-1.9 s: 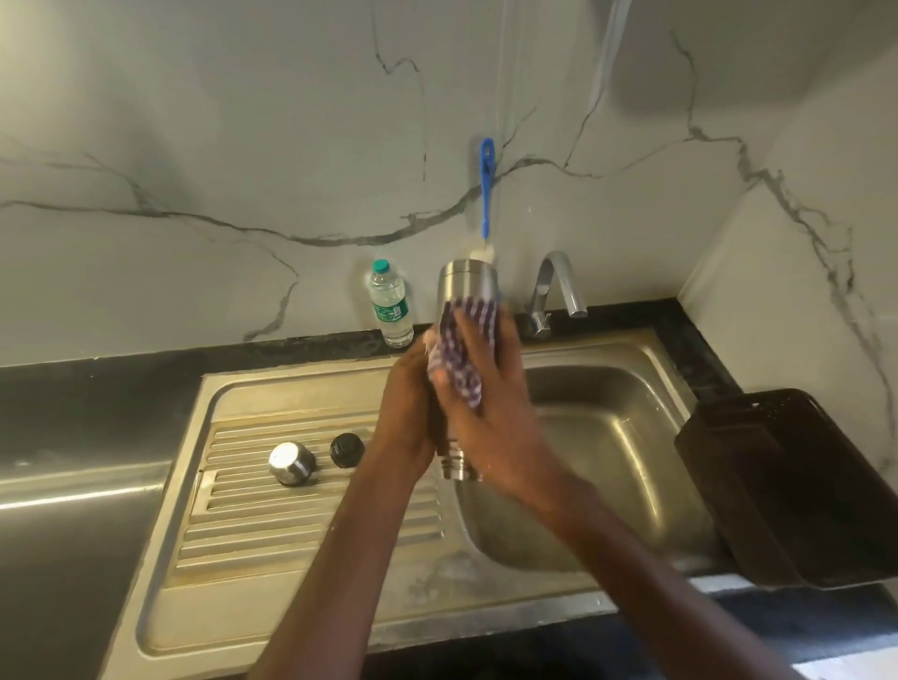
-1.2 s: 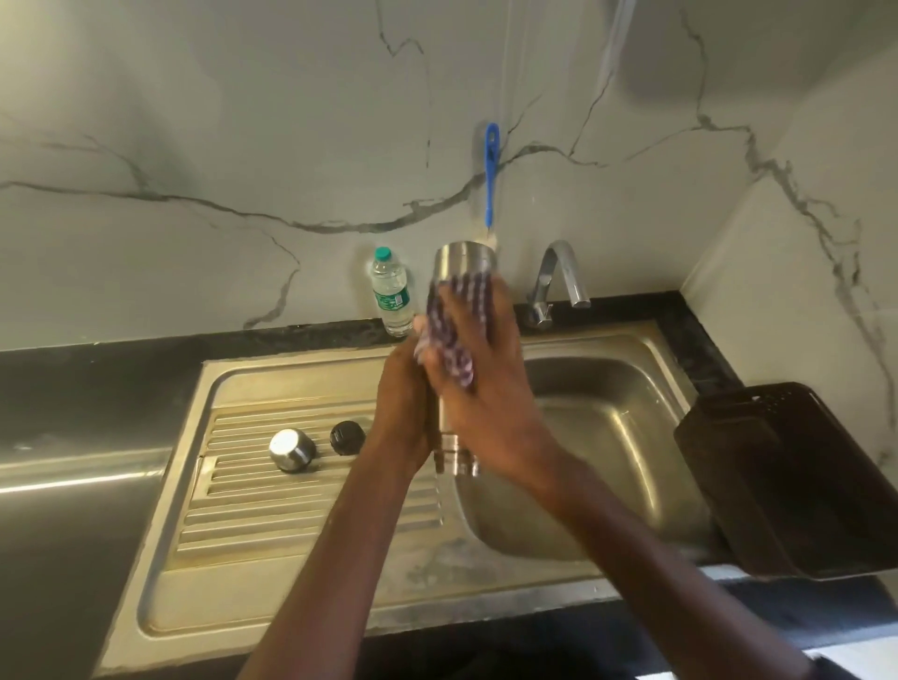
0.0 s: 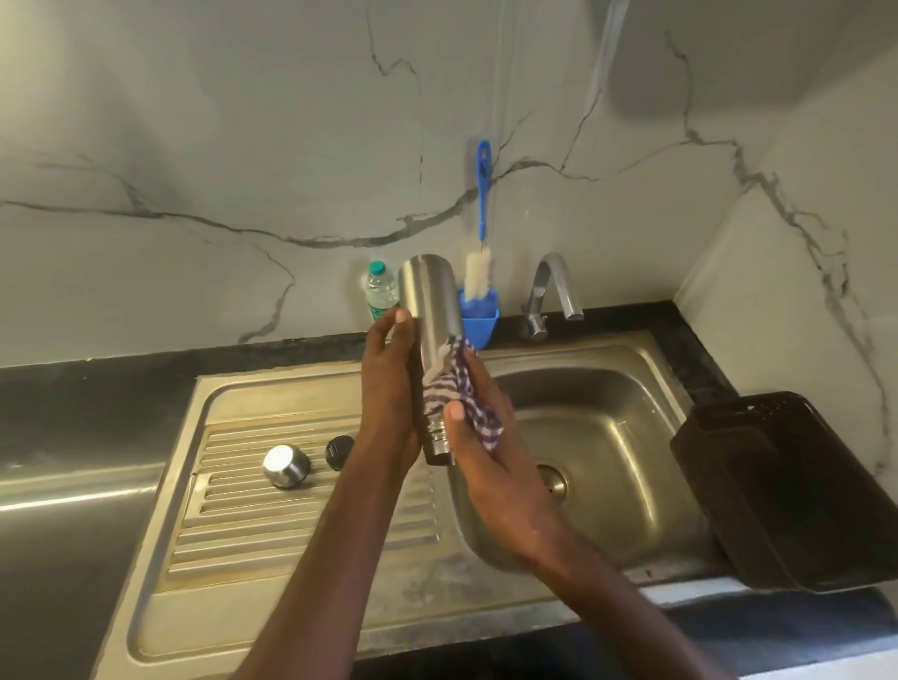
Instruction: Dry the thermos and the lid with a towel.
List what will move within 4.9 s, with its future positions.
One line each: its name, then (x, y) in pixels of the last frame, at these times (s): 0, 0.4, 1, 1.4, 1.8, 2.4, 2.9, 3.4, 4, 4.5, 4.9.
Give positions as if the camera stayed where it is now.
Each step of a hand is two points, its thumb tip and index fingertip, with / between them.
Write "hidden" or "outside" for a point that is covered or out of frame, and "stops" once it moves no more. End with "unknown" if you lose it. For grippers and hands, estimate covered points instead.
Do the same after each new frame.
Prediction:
stainless steel thermos: (436, 351) (471, 364) (474, 385) (419, 336) (420, 317) (417, 309) (437, 315) (457, 307) (438, 327) (470, 388) (449, 386)
purple checkered towel: (460, 390) (491, 275) (483, 270) (459, 384) (491, 432) (496, 419) (516, 367) (540, 387) (523, 442) (459, 350) (457, 343)
left hand: (412, 316)/(435, 322) (416, 323)/(479, 324) (436, 336)/(484, 340) (418, 294)/(425, 321) (405, 282)/(423, 305) (405, 275)/(417, 294) (446, 269)/(451, 293) (464, 273)/(451, 274) (422, 289)/(435, 294) (393, 305)/(477, 315) (391, 305)/(459, 318)
right hand: (442, 402)/(454, 339) (488, 280)/(464, 280) (485, 262)/(471, 263) (431, 411)/(449, 353) (496, 359)/(462, 373) (497, 358)/(459, 381) (508, 386)/(511, 345) (557, 338)/(529, 343) (518, 356)/(478, 394) (434, 382)/(442, 307) (451, 352)/(441, 319)

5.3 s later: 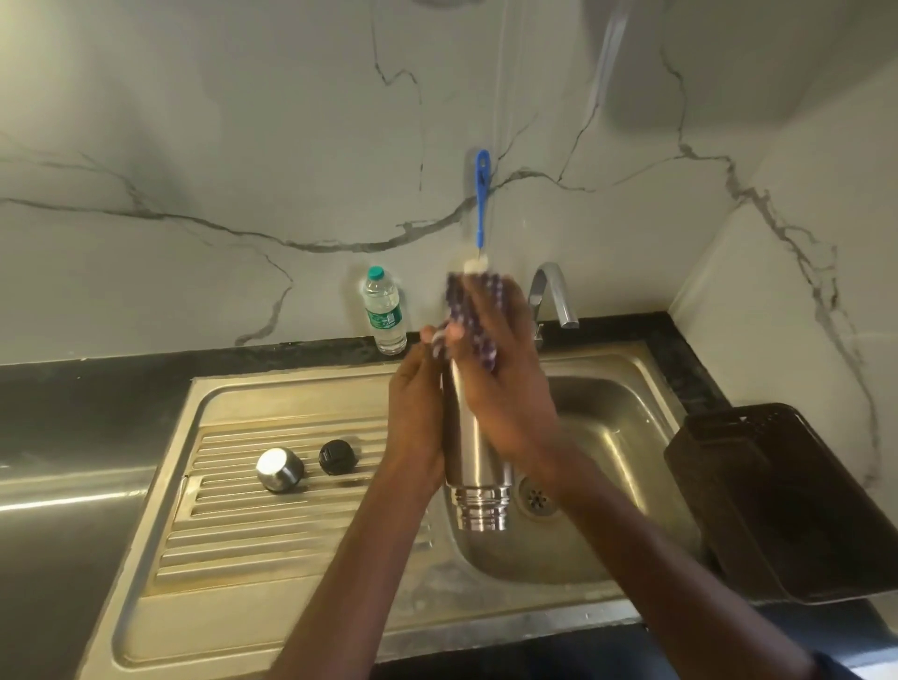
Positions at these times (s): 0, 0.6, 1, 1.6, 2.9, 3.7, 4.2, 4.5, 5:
stainless steel thermos: (471, 408) (446, 354) (467, 372) (473, 378) (431, 407) (422, 430) (436, 411) (467, 396) (412, 349)
purple checkered towel: (473, 317) (451, 385) (485, 310) (480, 275) (521, 316) (491, 326) (473, 298) (484, 312) (461, 410)
left hand: (436, 328)/(464, 336) (419, 297)/(441, 316) (422, 303)/(465, 317) (428, 317)/(479, 327) (462, 397)/(450, 353) (452, 414)/(464, 384) (479, 394)/(461, 355) (459, 343)/(476, 348) (401, 307)/(392, 337)
right hand: (442, 325)/(460, 275) (438, 408)/(436, 344) (484, 286)/(462, 284) (481, 260)/(490, 232) (510, 321)/(493, 291) (477, 341)/(457, 313) (467, 279)/(457, 298) (473, 306)/(455, 303) (447, 440)/(454, 376)

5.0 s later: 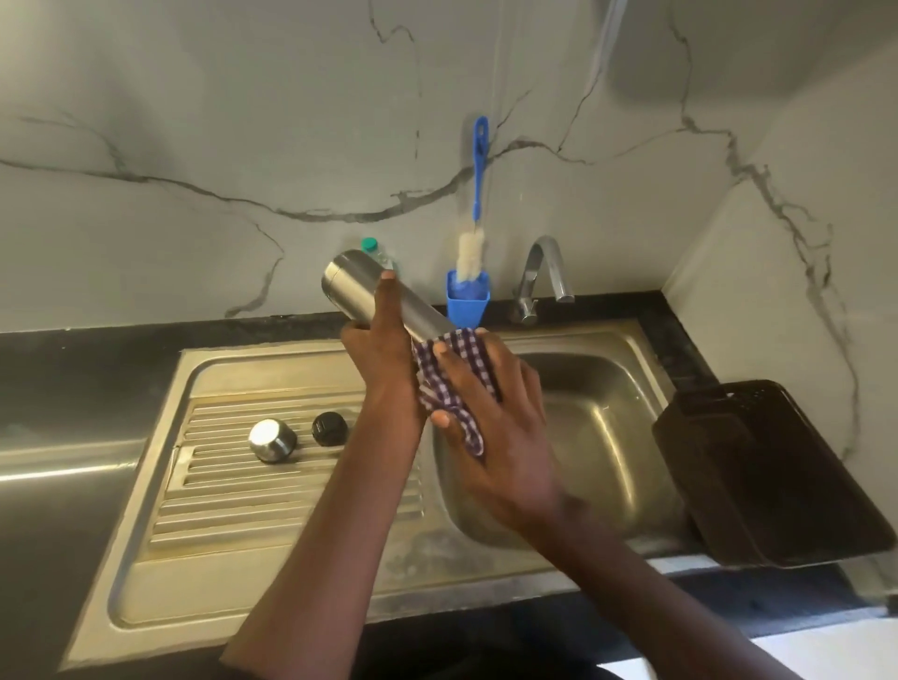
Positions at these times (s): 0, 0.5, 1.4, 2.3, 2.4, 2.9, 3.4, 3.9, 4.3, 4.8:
stainless steel thermos: (407, 320) (429, 332) (419, 457) (101, 458) (71, 463) (124, 483) (135, 506) stops
purple checkered towel: (456, 379) (531, 359) (487, 408) (246, 521) (248, 502) (264, 515) (270, 522) (287, 510) (316, 470) (358, 434)
steel cup lid: (272, 440) (272, 440) (272, 440) (272, 440) (272, 440) (272, 440) (272, 440) (272, 440) (272, 440) (257, 422)
left hand: (396, 276)/(386, 308) (414, 304)/(406, 318) (339, 503)/(416, 423) (142, 453)/(46, 455) (140, 464)/(27, 458) (184, 495)/(94, 473) (197, 508)/(101, 494) (191, 511)/(108, 507) (256, 495)/(250, 483) (275, 426)/(239, 422)
right hand: (441, 408)/(449, 346) (521, 339)/(509, 342) (466, 360)/(464, 385) (244, 455)/(213, 490) (260, 440)/(229, 474) (252, 500)/(266, 489) (261, 496)/(275, 486) (277, 473)/(282, 468) (317, 451)/(305, 444) (360, 418)/(361, 406)

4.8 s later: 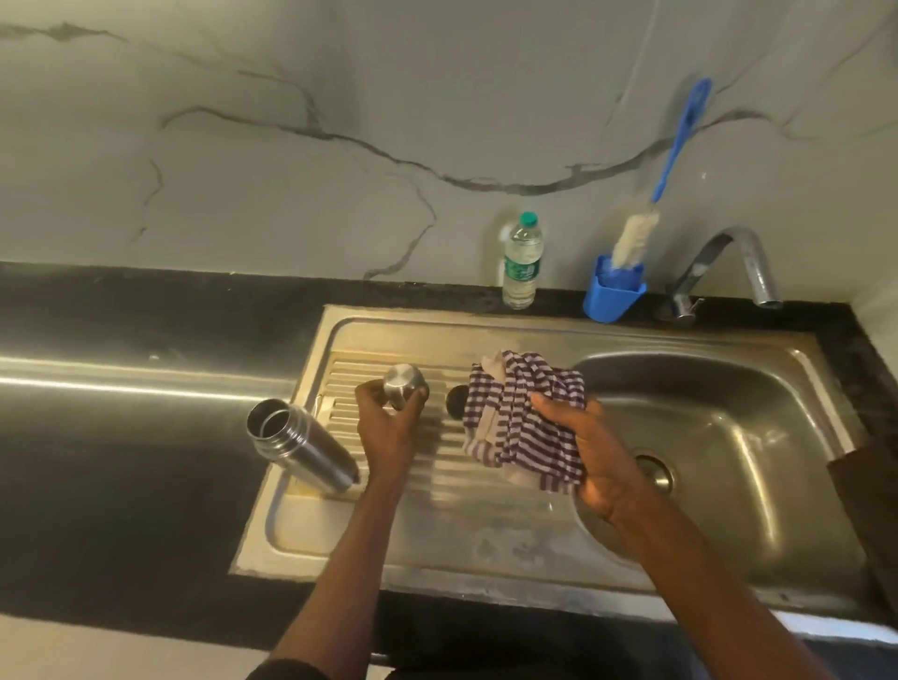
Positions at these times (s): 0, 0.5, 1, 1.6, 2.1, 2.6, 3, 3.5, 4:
purple checkered towel: (523, 419) (647, 438) (667, 429) (718, 394) (784, 350) (805, 342) (800, 363) (795, 385) (779, 383)
steel cup lid: (404, 386) (571, 419) (642, 431) hidden hidden hidden hidden hidden hidden
left hand: (423, 393)/(390, 383) (594, 413)/(574, 398) (638, 414)/(662, 414) (755, 362)/(760, 393) (779, 344)/(793, 371) (854, 376)/(838, 392) (796, 324)/(819, 374) (798, 362)/(825, 403) (818, 391)/(833, 427)
right hand: (532, 404)/(524, 390) (668, 407)/(662, 377) (680, 393)/(680, 375) (741, 350)/(704, 355) (800, 323)/(766, 326) (828, 316)/(790, 323) (801, 337)/(789, 326) (814, 346)/(791, 341) (756, 362)/(748, 356)

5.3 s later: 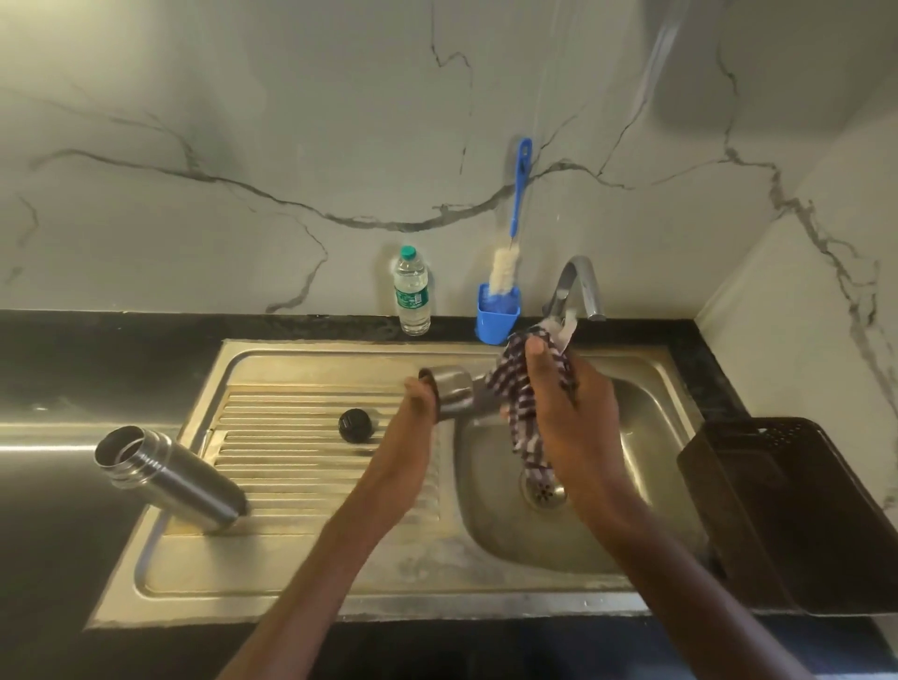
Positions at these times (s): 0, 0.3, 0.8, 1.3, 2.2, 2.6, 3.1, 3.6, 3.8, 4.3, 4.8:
purple checkered towel: (530, 393) (481, 384) (475, 387) (473, 448) (398, 480) (418, 450) (402, 459) (428, 454) (441, 451) (558, 441) (597, 399)
steel cup lid: (449, 393) (438, 397) (424, 404) (409, 410) (305, 508) (289, 517) stops
black thermos stopper: (355, 425) (355, 425) (355, 425) (355, 425) (355, 425) (355, 425) (355, 425) (356, 424) (361, 424) (475, 435) (506, 442)
left hand: (419, 372)/(483, 384) (448, 394)/(508, 392) (430, 368)/(502, 354) (452, 421)/(446, 439) (320, 529)/(307, 505) (374, 426)/(375, 432) (400, 425)/(407, 438) (369, 440)/(346, 401) (378, 435)/(361, 406) (484, 433)/(465, 441) (503, 405)/(497, 422)
right hand: (527, 351)/(512, 360) (480, 360)/(477, 363) (478, 357)/(467, 345) (466, 382)/(456, 402) (400, 455)/(397, 455) (435, 430)/(421, 427) (406, 454)/(415, 417) (424, 443)/(423, 440) (426, 434)/(427, 436) (536, 430)/(554, 418) (575, 406)/(606, 377)

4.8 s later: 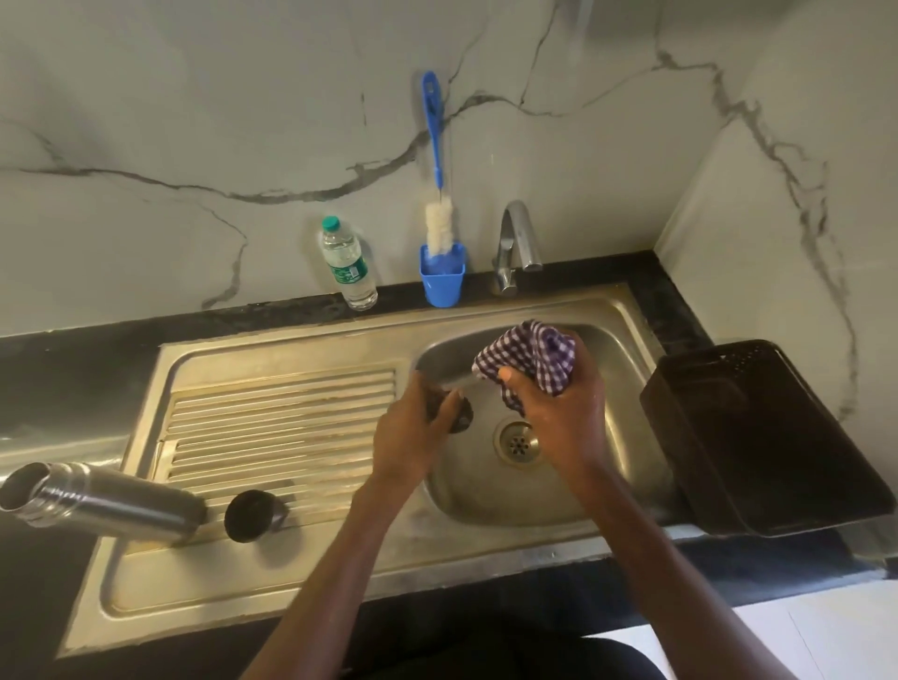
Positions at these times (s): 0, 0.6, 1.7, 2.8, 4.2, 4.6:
purple checkered towel: (529, 360) (554, 348) (483, 399) (451, 383) (451, 390) (456, 352)
black thermos stopper: (455, 412) (466, 423) (437, 394) (426, 378) (424, 368) (443, 385)
left hand: (444, 377)/(441, 394) (453, 388)/(460, 401) (421, 368)/(440, 392) (418, 348)/(423, 370) (429, 353)/(453, 368) (415, 357)/(416, 385)
right hand: (508, 371)/(536, 336) (528, 350)/(562, 321) (480, 410)/(467, 369) (440, 402)/(424, 373) (452, 389)/(453, 356) (451, 352)/(442, 330)

